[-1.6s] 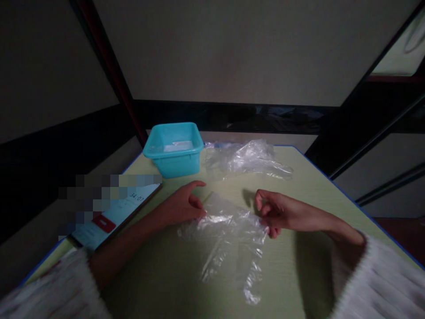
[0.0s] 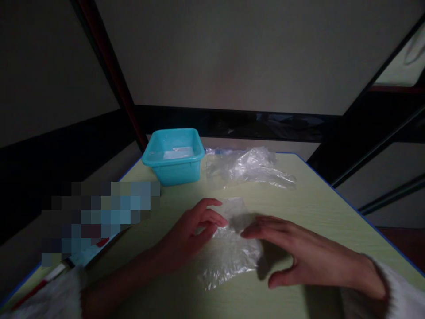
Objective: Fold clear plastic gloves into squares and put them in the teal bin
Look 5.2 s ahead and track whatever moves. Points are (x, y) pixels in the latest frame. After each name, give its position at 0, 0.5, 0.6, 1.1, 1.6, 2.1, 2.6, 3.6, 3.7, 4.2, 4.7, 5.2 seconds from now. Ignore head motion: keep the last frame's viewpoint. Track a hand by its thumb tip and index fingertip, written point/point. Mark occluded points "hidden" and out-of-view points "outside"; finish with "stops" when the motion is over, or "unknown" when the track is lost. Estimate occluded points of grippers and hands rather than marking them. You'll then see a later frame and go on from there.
clear plastic glove: (229, 244) (233, 244) (233, 244) (229, 246) (228, 245) (227, 238) (224, 217) (218, 213) stops
left hand: (219, 224)/(222, 208) (219, 232)/(224, 215) (219, 233)/(223, 215) (218, 225)/(217, 211) (219, 227)/(218, 215) (216, 226)/(216, 214) (203, 214)/(202, 208) (194, 210)/(197, 199) (194, 210)/(197, 199) (194, 208)/(197, 197) (195, 219)/(198, 202) (193, 225)/(200, 205)
right hand: (268, 288)/(242, 241) (269, 270)/(248, 254) (269, 269)/(246, 253) (268, 270)/(248, 262) (262, 259)/(250, 259) (257, 240)/(244, 239) (244, 212)/(255, 222) (243, 203)/(241, 194) (243, 203)/(241, 194) (223, 232)/(222, 201) (223, 232)/(222, 199) (224, 228)/(222, 200)

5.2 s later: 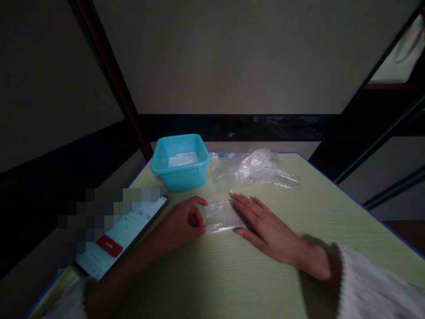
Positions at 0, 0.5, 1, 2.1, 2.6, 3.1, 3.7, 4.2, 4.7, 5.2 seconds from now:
clear plastic glove: (225, 215) (224, 215) (224, 216) (230, 219) (233, 216) (233, 215) (234, 215) (234, 212) (234, 215) (235, 217)
left hand: (204, 231)/(209, 210) (204, 230)/(208, 203) (201, 227)/(208, 205) (230, 236)/(231, 206) (249, 258)/(233, 214) (242, 256)/(232, 215) (243, 256)/(233, 215) (230, 244)/(235, 211) (227, 234)/(231, 209) (224, 227)/(228, 207)
right hand: (235, 232)/(230, 204) (236, 245)/(227, 206) (237, 249)/(228, 209) (236, 249)/(228, 208) (236, 247)/(229, 206) (237, 247)/(231, 205) (241, 241)/(233, 202) (244, 229)/(237, 205) (246, 224)/(241, 205) (251, 227)/(244, 209)

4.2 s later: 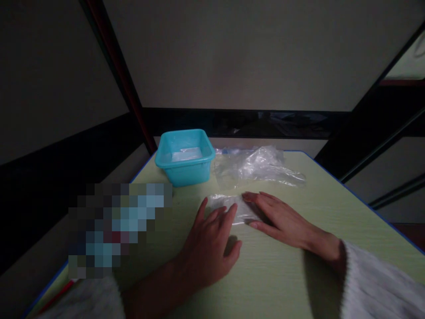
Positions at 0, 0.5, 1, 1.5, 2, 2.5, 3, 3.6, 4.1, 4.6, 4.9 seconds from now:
clear plastic glove: (238, 208) (238, 211) (239, 213) (238, 216) (234, 208) (247, 228) (248, 234) (248, 233) (244, 229) stops
left hand: (234, 239)/(239, 207) (231, 230)/(235, 205) (228, 222)/(232, 203) (232, 225)/(233, 204) (251, 276)/(255, 228) outside/(270, 260) (238, 266)/(246, 262) (241, 267)/(245, 266) (245, 259)/(244, 262) (244, 252)/(249, 259) (238, 247)/(246, 247)
right hand: (248, 225)/(241, 201) (250, 220)/(245, 201) (256, 224)/(248, 205) (262, 221)/(251, 219) (270, 205)/(256, 198) (266, 213)/(253, 208) (269, 262)/(280, 273) (265, 264)/(276, 274) (270, 266)/(267, 265) (268, 247)/(263, 250) (268, 246)/(263, 252)

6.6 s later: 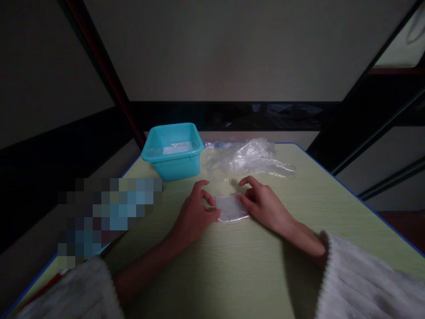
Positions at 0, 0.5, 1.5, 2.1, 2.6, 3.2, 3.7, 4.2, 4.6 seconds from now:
left hand: (217, 211)/(210, 185) (213, 205)/(210, 189) (214, 209)/(218, 203) (219, 228)/(225, 201) (219, 238)/(233, 211) (224, 244)/(231, 210) (224, 245)/(231, 210) (225, 236)/(230, 208) (220, 223)/(229, 202)
right hand: (241, 196)/(238, 188) (225, 251)/(218, 209) (225, 251)/(216, 203) (226, 246)/(223, 200) (230, 235)/(223, 201) (229, 240)/(225, 204) (236, 241)/(229, 201) (239, 218)/(232, 218) (240, 211)/(233, 214)

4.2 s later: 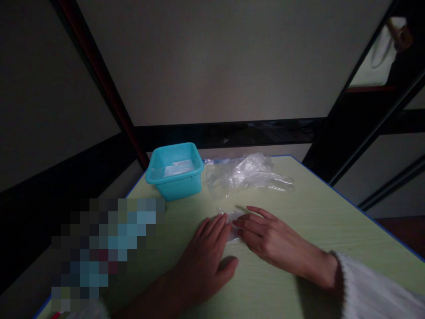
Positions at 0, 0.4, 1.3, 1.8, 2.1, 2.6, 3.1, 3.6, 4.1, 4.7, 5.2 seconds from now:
clear plastic glove: (234, 225) (233, 223) (233, 220) (235, 218) (242, 212) (242, 211) (242, 211) (241, 213) (245, 212) (256, 167) (241, 181)
teal plastic bin: (175, 171) (175, 171) (175, 171) (175, 171) (175, 171) (175, 171) (175, 171) (172, 172) (185, 164) (229, 199) (235, 210)
left hand: (229, 258)/(233, 226) (224, 243)/(231, 220) (220, 223)/(218, 225) (220, 224)/(220, 226) (225, 218)/(226, 224) (177, 187)/(180, 184) (177, 183)/(179, 181) (171, 182)/(171, 183) (178, 181)/(173, 184) (204, 220)/(203, 222) (213, 231)/(210, 234)
right hand: (242, 237)/(235, 237) (243, 230)/(236, 233) (244, 224)/(240, 190) (240, 230)/(229, 209) (245, 218)/(239, 202) (244, 217)/(238, 202) (243, 217)/(238, 203) (242, 219)/(238, 204) (248, 217)/(242, 203) (263, 172)/(252, 158) (248, 183)/(240, 182)

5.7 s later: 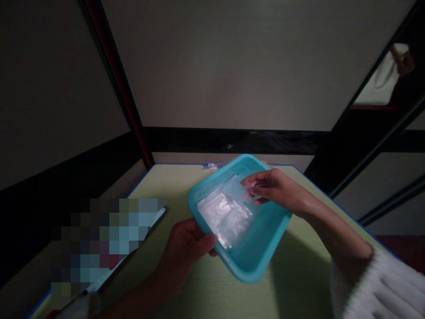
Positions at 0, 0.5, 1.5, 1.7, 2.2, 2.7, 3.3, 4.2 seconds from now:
clear plastic glove: (239, 190) (237, 189) (241, 195) (241, 201) (237, 206) (231, 206) stops
teal plastic bin: (240, 217) (241, 218) (242, 220) (246, 224) stops
left hand: (220, 236)/(216, 244) (220, 237)/(215, 245) (220, 236)/(217, 244) (223, 240)/(219, 249) (226, 242)/(219, 253) (224, 241)/(218, 251) (223, 241)/(218, 248) (223, 240)/(220, 246)
right hand: (247, 192)/(243, 187) (243, 189)/(239, 193) (251, 202)/(247, 198) (249, 211)/(247, 209) (244, 215)/(241, 214) (244, 211)/(243, 209) (245, 218)/(234, 190) (249, 217)/(242, 220)

